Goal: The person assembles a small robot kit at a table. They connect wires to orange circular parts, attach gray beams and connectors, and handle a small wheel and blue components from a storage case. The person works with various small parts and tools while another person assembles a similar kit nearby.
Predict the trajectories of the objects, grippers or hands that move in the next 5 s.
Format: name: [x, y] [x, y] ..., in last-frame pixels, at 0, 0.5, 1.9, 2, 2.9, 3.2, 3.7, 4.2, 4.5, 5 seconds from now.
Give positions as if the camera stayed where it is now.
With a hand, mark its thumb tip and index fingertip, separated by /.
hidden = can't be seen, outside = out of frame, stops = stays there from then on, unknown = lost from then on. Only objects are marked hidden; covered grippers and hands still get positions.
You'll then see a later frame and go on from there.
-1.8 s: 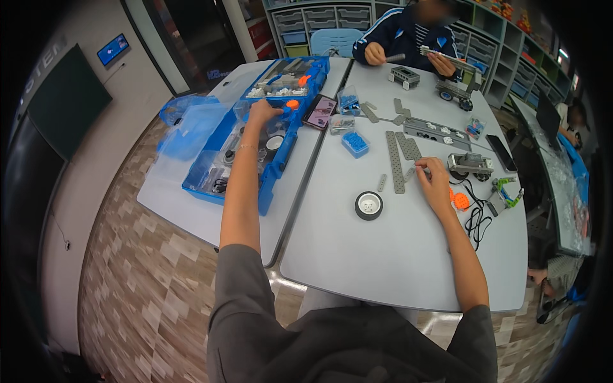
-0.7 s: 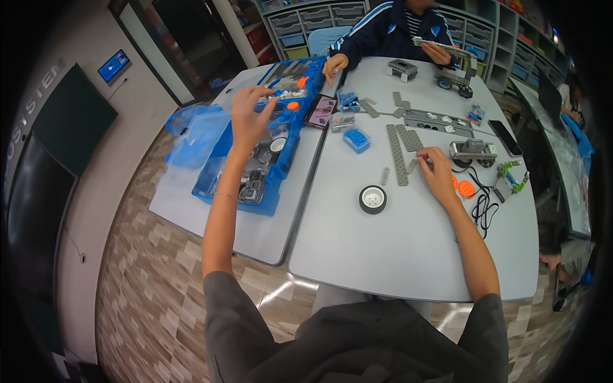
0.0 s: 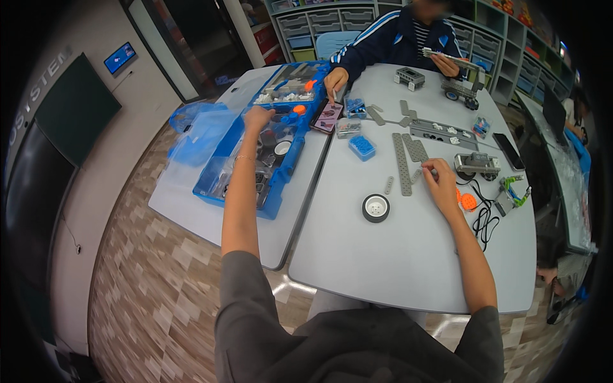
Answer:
left hand: [275, 111]/[269, 116] [277, 121]/[291, 114] [299, 121]/[290, 115] [298, 123]/[289, 116] [281, 107]/[280, 109] [291, 107]/[287, 105] [290, 106]/[285, 105] [293, 117]/[286, 123] [294, 115]/[286, 122] [291, 119]/[287, 121]

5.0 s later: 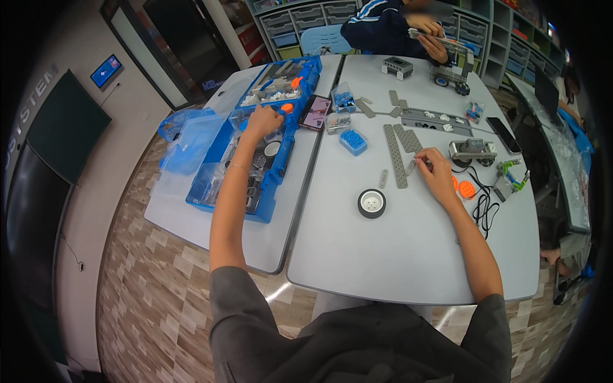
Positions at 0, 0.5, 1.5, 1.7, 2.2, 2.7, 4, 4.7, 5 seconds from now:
left hand: [279, 118]/[275, 121] [283, 117]/[274, 121] [282, 112]/[278, 122] [281, 114]/[277, 123] [284, 114]/[275, 117] [284, 121]/[278, 113] [413, 231]/[423, 215] stops
right hand: [419, 161]/[419, 158] [419, 162]/[419, 158] [419, 161]/[419, 158] [418, 161]/[418, 157] [418, 161]/[418, 158] [418, 161]/[419, 158] [405, 122]/[404, 122] [432, 119]/[431, 117] [430, 129]/[427, 123]

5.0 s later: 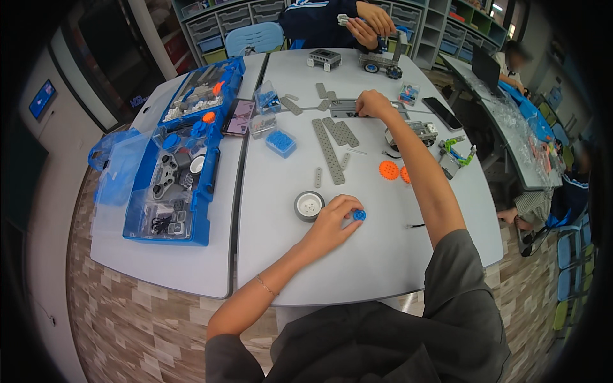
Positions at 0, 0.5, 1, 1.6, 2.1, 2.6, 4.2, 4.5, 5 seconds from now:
right hand: [362, 117]/[359, 112] [355, 112]/[355, 110] [343, 113]/[346, 107] [369, 128]/[370, 123] [361, 110]/[366, 110] [358, 109]/[359, 112] [284, 111]/[285, 106] [295, 106]/[297, 102] [293, 109]/[294, 106]

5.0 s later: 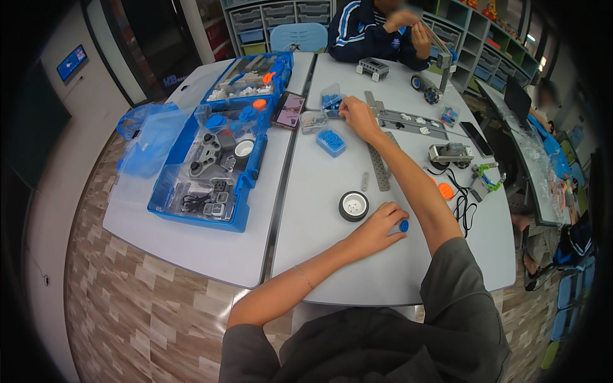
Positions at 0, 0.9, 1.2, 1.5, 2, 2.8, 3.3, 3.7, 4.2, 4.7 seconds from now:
small round blue gear: [404, 226] [399, 225] [398, 225] [399, 226] [399, 227] [392, 215] [390, 212] [384, 209] hidden hidden
clear plastic box of multicolored parts: [449, 116] [449, 116] [449, 116] [442, 115] [446, 114] [433, 225] [411, 222] [410, 228] [424, 216] [419, 227]
left hand: [403, 237]/[406, 220] [397, 235]/[403, 218] [397, 235]/[402, 218] [398, 236]/[402, 219] [398, 237]/[403, 221] [390, 224]/[396, 209] [392, 224]/[396, 202] [407, 249]/[409, 221] [407, 224]/[409, 200] [411, 237]/[416, 196]
right hand: [342, 112]/[343, 109] [358, 153]/[356, 145] [415, 118]/[419, 111] [432, 111]/[450, 109] [438, 112]/[453, 106] [436, 246]/[442, 204] [397, 243]/[416, 203] [421, 225]/[403, 204] [432, 227]/[435, 201] [427, 192]/[429, 184]

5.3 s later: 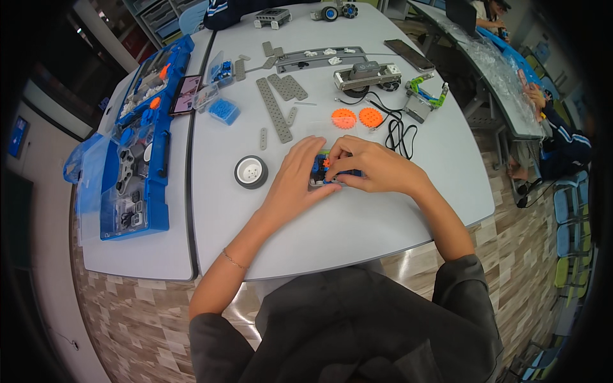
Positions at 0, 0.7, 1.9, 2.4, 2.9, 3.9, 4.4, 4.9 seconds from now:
clear plastic box of multicolored parts: [328, 169] [332, 161] [334, 160] [334, 161] [335, 161] [312, 178] stops
left hand: [335, 188]/[323, 141] [334, 184]/[321, 138] [334, 185]/[321, 139] [333, 185]/[322, 139] [334, 185]/[322, 139] [289, 186]/[278, 156] [296, 174]/[291, 166] [293, 172]/[287, 160]
right hand: [342, 182]/[335, 177] [355, 161]/[345, 163] [360, 159]/[351, 160] [354, 170]/[349, 165] [356, 165]/[353, 162] [307, 156]/[298, 149] [312, 165]/[305, 158] [311, 166]/[304, 159]

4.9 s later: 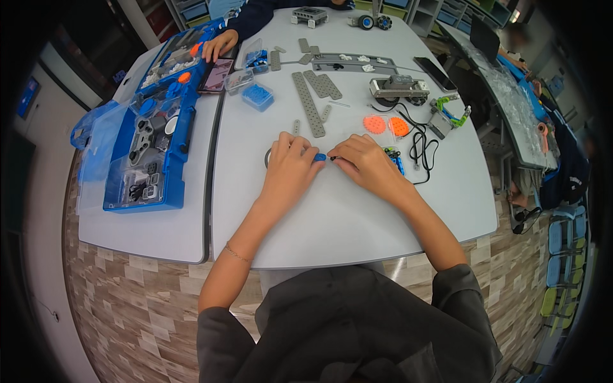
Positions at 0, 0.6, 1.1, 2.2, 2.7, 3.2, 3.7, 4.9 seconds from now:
small round blue gear: [320, 157] [330, 161] [335, 159] [335, 157] [335, 159] [335, 159] [338, 159] [340, 164]
left hand: [321, 167]/[316, 154] [330, 169]/[327, 154] [337, 167]/[333, 150] [337, 166]/[334, 149] [337, 167]/[335, 149] [337, 167]/[335, 149] [338, 167]/[337, 149] [339, 174]/[340, 154]
right hand: [340, 163]/[334, 156] [340, 165]/[340, 158] [344, 159]/[341, 152] [345, 158]/[343, 150] [343, 163]/[343, 158] [345, 164]/[347, 158] [349, 159]/[349, 152] [294, 116]/[293, 106]

